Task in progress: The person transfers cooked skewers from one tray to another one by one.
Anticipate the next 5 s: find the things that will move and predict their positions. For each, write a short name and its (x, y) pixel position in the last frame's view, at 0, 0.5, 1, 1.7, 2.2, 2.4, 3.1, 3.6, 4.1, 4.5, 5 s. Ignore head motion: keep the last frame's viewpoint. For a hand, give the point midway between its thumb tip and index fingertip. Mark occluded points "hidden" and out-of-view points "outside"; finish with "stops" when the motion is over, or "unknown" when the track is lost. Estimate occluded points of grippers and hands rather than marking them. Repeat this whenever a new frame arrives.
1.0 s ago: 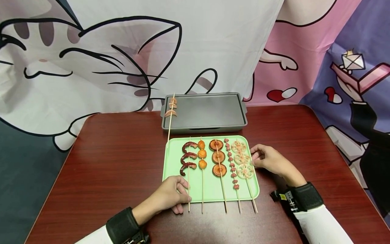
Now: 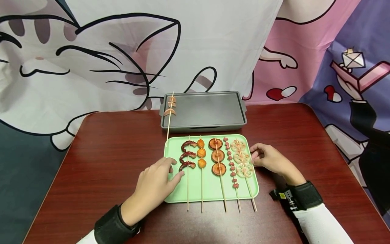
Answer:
left hand: (175, 170) (162, 147) (150, 129) (153, 124) (160, 128) (162, 129) (164, 131) (164, 132) (165, 133) (166, 138) (166, 142)

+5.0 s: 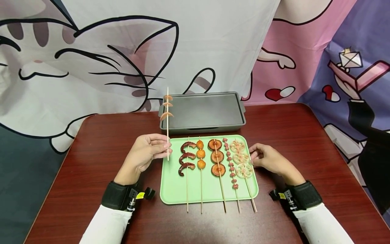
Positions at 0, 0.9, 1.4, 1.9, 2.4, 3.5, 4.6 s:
wooden skewer with three pinkish curved slices: (168, 115) (168, 124) (167, 130) (169, 141) (168, 151) (168, 166) (170, 167)
left hand: (165, 143) (165, 154) (164, 161) (164, 172) (165, 182) (162, 197) (165, 192)

